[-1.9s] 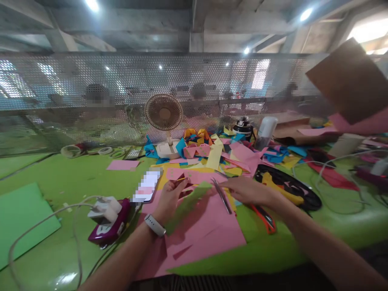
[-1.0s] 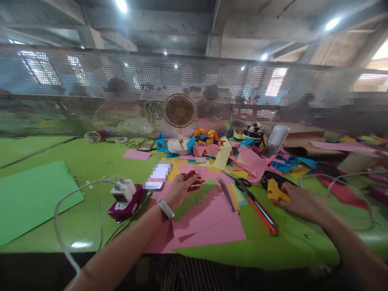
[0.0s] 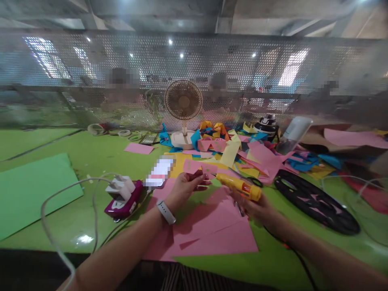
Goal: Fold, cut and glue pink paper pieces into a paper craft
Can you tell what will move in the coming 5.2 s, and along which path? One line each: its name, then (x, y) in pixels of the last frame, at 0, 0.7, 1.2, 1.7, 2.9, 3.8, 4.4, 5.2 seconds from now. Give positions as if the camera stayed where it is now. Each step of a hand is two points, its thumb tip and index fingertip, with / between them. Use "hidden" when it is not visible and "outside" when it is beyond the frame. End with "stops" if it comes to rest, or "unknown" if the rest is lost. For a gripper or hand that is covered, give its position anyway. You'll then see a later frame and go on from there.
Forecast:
yellow glue gun: (241, 188) (239, 187) (239, 188) (240, 188) (240, 187) (240, 188) (233, 197) hidden
left hand: (207, 176)/(208, 179) (208, 178)/(210, 180) (208, 177)/(210, 179) (208, 178)/(210, 179) (208, 178)/(211, 179) (209, 178)/(211, 178) (208, 177)/(209, 174) (203, 171)/(203, 171)
right hand: (233, 197)/(233, 196) (231, 197)/(230, 195) (231, 197)/(229, 194) (231, 197)/(230, 196) (232, 197)/(230, 196) (232, 197)/(229, 197) (228, 203)/(230, 193) unknown

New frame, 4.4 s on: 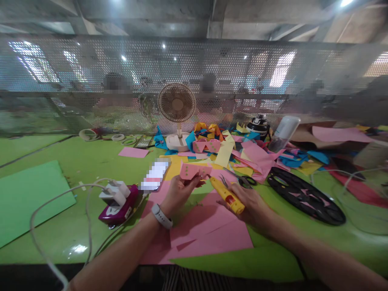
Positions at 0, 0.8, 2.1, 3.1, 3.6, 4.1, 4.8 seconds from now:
yellow glue gun: (227, 196) hidden (307, 200) stops
metal tweezers: (225, 183) (225, 183) (235, 178) (235, 188) (223, 189) stops
small thin paper craft piece: (202, 175) (194, 174) (194, 172) (196, 177) (194, 179) (197, 185) (196, 183)
left hand: (203, 179)/(204, 176) (198, 173)/(198, 173) (195, 173)/(196, 172) (198, 176)/(197, 176) (200, 182)/(197, 181) (201, 189)/(199, 189) (202, 188)/(200, 188)

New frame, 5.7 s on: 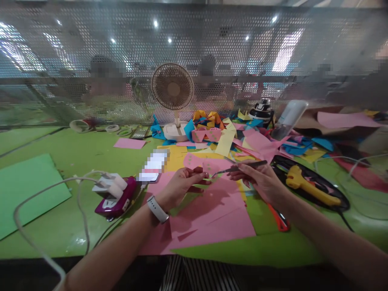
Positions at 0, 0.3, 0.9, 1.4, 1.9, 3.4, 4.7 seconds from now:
metal tweezers: (240, 168) (241, 169) (241, 169) (241, 170) (243, 167) (242, 169) (245, 162)
small thin paper craft piece: (207, 178) (208, 180) (209, 183) (209, 182) (210, 181) (212, 184) (213, 183)
left hand: (208, 175)/(207, 177) (208, 175)/(207, 175) (210, 181)/(208, 184) (209, 180)/(208, 182) (209, 179)/(206, 174) (212, 184)/(208, 177) (213, 185)/(210, 183)
right hand: (240, 165)/(236, 167) (241, 166)/(237, 168) (240, 166)/(235, 169) (241, 166)/(237, 168) (243, 164)/(240, 166) (241, 164)/(242, 163) (249, 159)/(246, 158)

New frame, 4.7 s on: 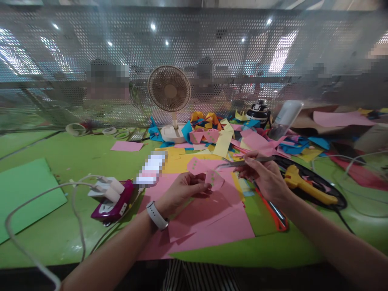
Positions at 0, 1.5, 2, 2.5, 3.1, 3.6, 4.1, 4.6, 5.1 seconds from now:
metal tweezers: (242, 163) (235, 161) (226, 177) (211, 190) (217, 186) (211, 195) (217, 188) (225, 180) (245, 160)
small thin paper craft piece: (210, 185) (191, 166) (200, 165) (207, 183) (207, 177) (202, 175) (192, 158) (208, 177) hidden
left hand: (210, 187)/(208, 185) (193, 163)/(194, 169) (200, 167)/(203, 168) (211, 182)/(209, 194) (210, 181)/(213, 188) (203, 169)/(207, 180) (189, 159)/(195, 168) (207, 175)/(209, 187) (224, 206)/(222, 197)
right hand: (246, 160)/(243, 159) (228, 179)/(225, 173) (233, 195)/(222, 197) (223, 207)/(223, 213) (230, 209)/(228, 217) (223, 208)/(226, 214) unknown

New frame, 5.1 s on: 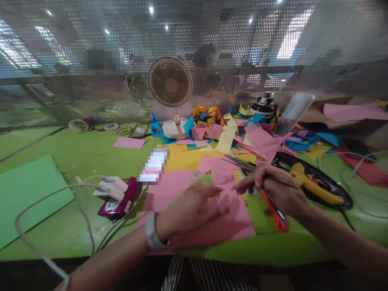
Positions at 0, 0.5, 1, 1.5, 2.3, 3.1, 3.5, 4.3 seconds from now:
metal tweezers: (252, 169) (246, 184) (246, 176) (246, 176) (246, 176) (246, 176) (246, 176) hidden
small pink paper scrap: (216, 170) (216, 170) (216, 170) (211, 155) hidden hidden hidden hidden
left hand: (227, 208)/(225, 197) (242, 290)/(264, 262) (220, 204)/(232, 194) (210, 164)/(210, 164) (193, 137)/(201, 145) (198, 143)/(203, 147) (218, 214)/(220, 183) unknown
right hand: (257, 183)/(262, 190) (250, 201)/(233, 191) (254, 194)/(241, 189) (257, 191)/(239, 178) unknown

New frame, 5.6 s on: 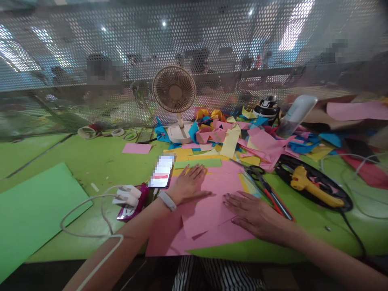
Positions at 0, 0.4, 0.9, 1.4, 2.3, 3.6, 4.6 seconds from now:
left hand: (211, 195)/(210, 170) (206, 216)/(208, 186) (222, 216)/(223, 183) (212, 239)/(217, 195) (204, 215)/(206, 182) (172, 215)/(183, 209) (204, 198)/(196, 207)
right hand: (236, 222)/(223, 205) (236, 222)/(223, 204) (236, 221)/(223, 205) (236, 222)/(224, 205) (237, 224)/(224, 206) (250, 208)/(236, 205) (229, 229)/(216, 200)

